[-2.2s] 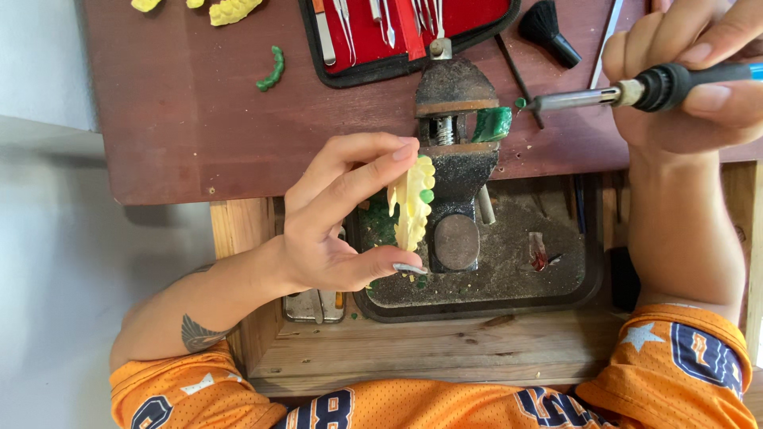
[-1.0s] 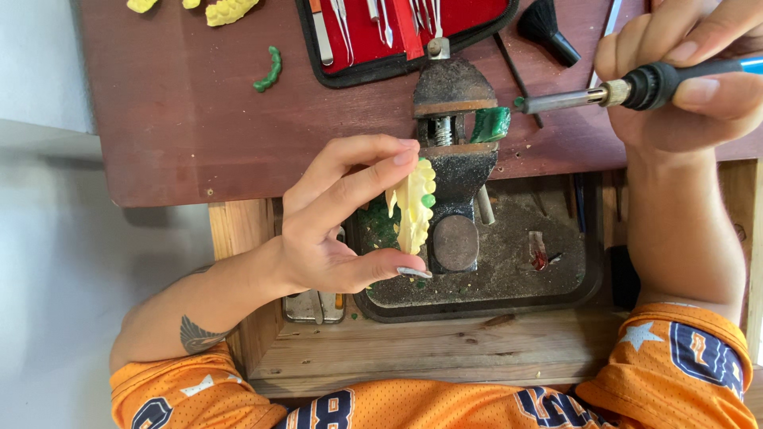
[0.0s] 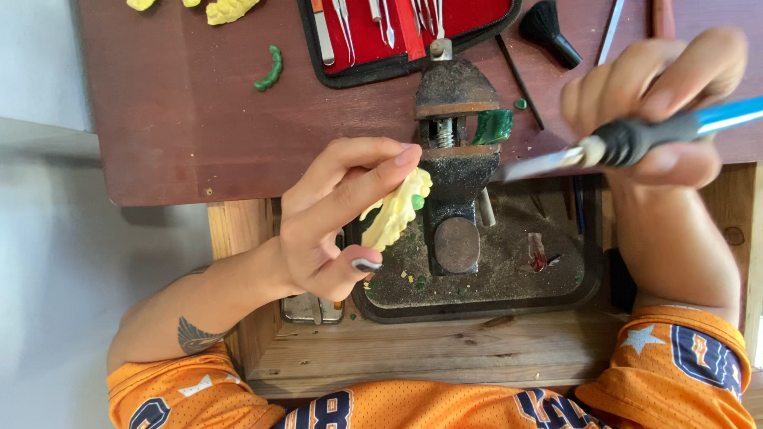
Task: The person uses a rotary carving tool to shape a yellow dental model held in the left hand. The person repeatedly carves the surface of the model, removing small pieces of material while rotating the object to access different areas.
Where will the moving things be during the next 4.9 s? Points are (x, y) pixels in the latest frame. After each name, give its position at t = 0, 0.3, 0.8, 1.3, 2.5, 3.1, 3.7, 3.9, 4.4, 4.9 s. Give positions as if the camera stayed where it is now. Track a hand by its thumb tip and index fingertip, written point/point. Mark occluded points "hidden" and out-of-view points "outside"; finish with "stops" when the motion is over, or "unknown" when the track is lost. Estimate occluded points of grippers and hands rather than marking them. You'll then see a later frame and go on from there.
blue and black soldering iron: (619, 143) (558, 177) (558, 175) (556, 177) (558, 175) (555, 174) stops
left hand: (366, 259)/(403, 161) (372, 259)/(408, 171) (377, 255)/(413, 176) (383, 261)/(413, 176) (388, 265)/(414, 178) stops
right hand: (653, 161)/(666, 101) (582, 196)/(591, 155) (584, 196)/(595, 157) (578, 196)/(593, 161) (579, 199)/(597, 156) (579, 192)/(592, 154) (580, 192)/(591, 154) (581, 190)/(593, 152) (583, 189)/(591, 149) (583, 186)/(592, 146)

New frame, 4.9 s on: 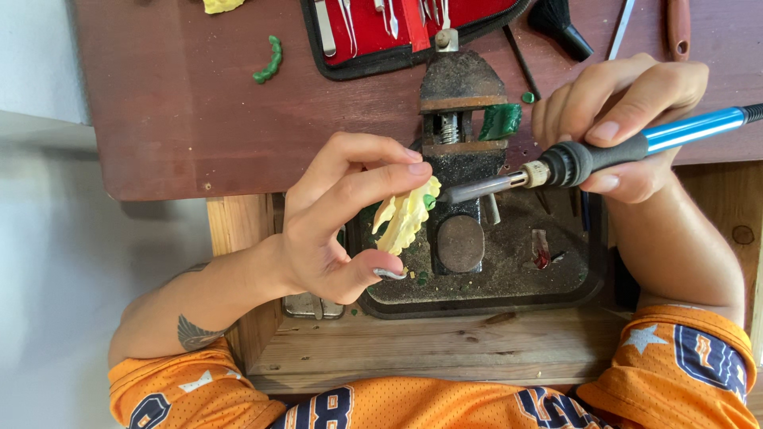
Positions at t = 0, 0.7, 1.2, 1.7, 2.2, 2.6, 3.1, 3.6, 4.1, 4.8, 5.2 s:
yellow dental model with green wax: (407, 214) (407, 216) (420, 222) (423, 224) (423, 223) (423, 223) (423, 224) (423, 222) stops
blue and black soldering iron: (565, 164) (585, 156) (679, 74) (663, 77) (659, 77) (659, 75) (657, 76) (655, 76) (660, 108) (569, 168) (568, 168)
left hand: (392, 265)/(419, 175) (391, 268)/(417, 175) (429, 285)/(415, 186) (433, 286)/(420, 190) (430, 287)/(420, 189) (429, 285)/(419, 187) (429, 285)/(419, 189) (427, 285)/(418, 189) (424, 281)/(418, 184) stops
right hand: (592, 183)/(603, 141) (615, 175)/(623, 128) (721, 82)/(716, 47) (709, 82)/(703, 47) (706, 81)/(700, 46) (706, 81)/(700, 46) (709, 77)/(700, 48) (705, 74)/(691, 50) (699, 114)/(705, 68) (599, 182)/(600, 142) (596, 185)/(600, 144)

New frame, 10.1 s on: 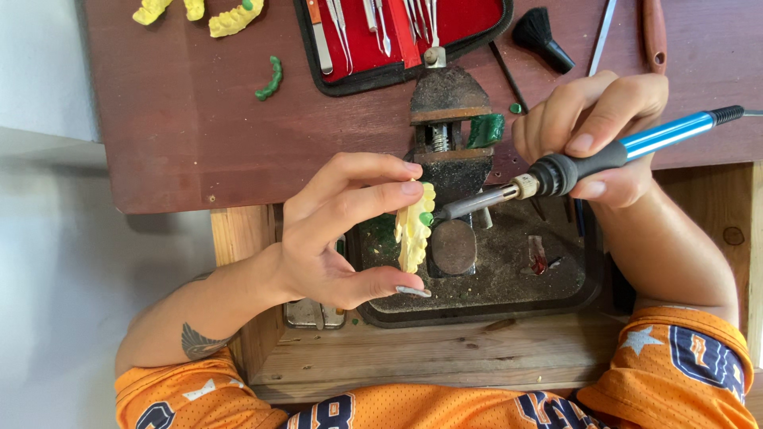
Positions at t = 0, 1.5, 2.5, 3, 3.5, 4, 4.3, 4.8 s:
blue and black soldering iron: (553, 176) (554, 175) (551, 172) (553, 174) (557, 174) (556, 171) (560, 166) (661, 91)
right hand: (581, 194)/(582, 153) (582, 193)/(588, 151) (579, 189)/(582, 149) (583, 191)/(585, 152) (585, 189)/(587, 150) (585, 188)/(589, 146) (587, 181)/(592, 141) (699, 119)/(703, 67)

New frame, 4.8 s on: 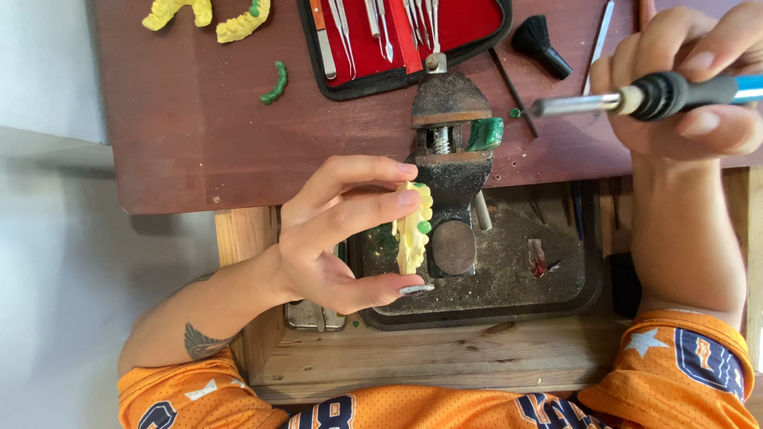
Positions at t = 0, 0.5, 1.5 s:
yellow dental model with green wax: (414, 228) (414, 217) (394, 218)
blue and black soldering iron: (656, 97) (649, 91) (637, 95)
left hand: (422, 276)/(409, 198) (420, 250)/(411, 209) (349, 267)/(380, 205)
right hand: (693, 123)/(697, 74) (685, 109)/(695, 67) (679, 109)/(675, 70)

